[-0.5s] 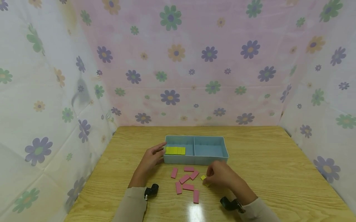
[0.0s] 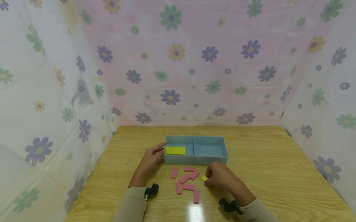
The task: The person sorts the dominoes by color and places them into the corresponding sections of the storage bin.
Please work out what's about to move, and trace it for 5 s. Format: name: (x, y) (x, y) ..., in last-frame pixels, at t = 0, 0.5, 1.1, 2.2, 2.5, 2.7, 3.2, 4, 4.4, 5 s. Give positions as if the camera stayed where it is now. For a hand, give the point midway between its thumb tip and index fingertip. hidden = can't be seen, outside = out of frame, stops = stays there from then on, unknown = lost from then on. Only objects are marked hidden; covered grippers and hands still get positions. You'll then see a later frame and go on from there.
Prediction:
yellow domino: (205, 179) (206, 179) (205, 179) (201, 167) (199, 162) (199, 159) (195, 149) (190, 144) (189, 144) (190, 148)
right hand: (209, 183) (210, 183) (209, 181) (204, 166) (202, 161) (202, 158) (198, 148) (193, 142) (192, 144) (192, 146)

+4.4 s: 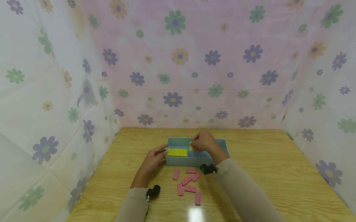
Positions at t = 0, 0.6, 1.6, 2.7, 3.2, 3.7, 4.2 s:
yellow domino: (191, 146) (192, 150) (191, 155) (189, 154) (189, 154) hidden hidden
right hand: (194, 145) (194, 147) (192, 144) (180, 143) (182, 139) unknown

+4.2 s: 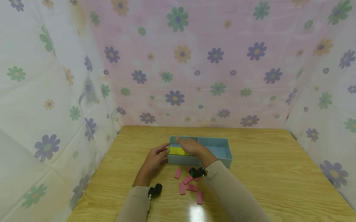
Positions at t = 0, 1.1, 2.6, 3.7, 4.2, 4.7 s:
left hand: (172, 147) (171, 147) (171, 148) (170, 160) (178, 174) (184, 176)
right hand: (182, 142) (206, 135) (231, 144) stops

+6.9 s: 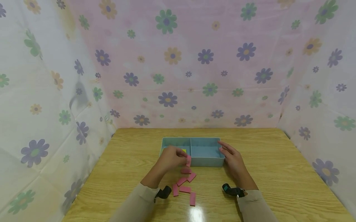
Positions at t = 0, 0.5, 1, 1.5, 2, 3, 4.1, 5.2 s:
pink domino: (188, 161) (195, 148) (203, 143) (210, 144) (213, 147) (216, 154) stops
left hand: (192, 160) (199, 147) (206, 142) (214, 144) (216, 146) (218, 145) (219, 138) (216, 134)

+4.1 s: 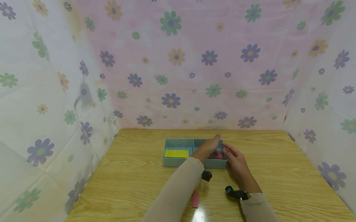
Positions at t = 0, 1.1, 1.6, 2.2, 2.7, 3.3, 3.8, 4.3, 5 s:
left hand: (222, 140) (220, 136) (211, 135) (197, 152) (197, 162) (197, 168) (195, 172) (196, 177) (197, 180)

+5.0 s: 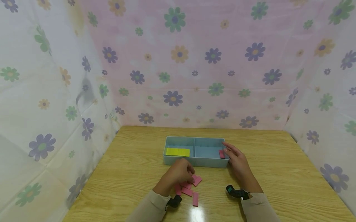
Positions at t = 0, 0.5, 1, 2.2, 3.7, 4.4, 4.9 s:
pink domino: (193, 178) (194, 177) (195, 172) (204, 163) (208, 150) (214, 144) (214, 147)
left hand: (198, 179) (198, 180) (198, 172) (208, 162) (213, 148) (217, 143) (218, 146)

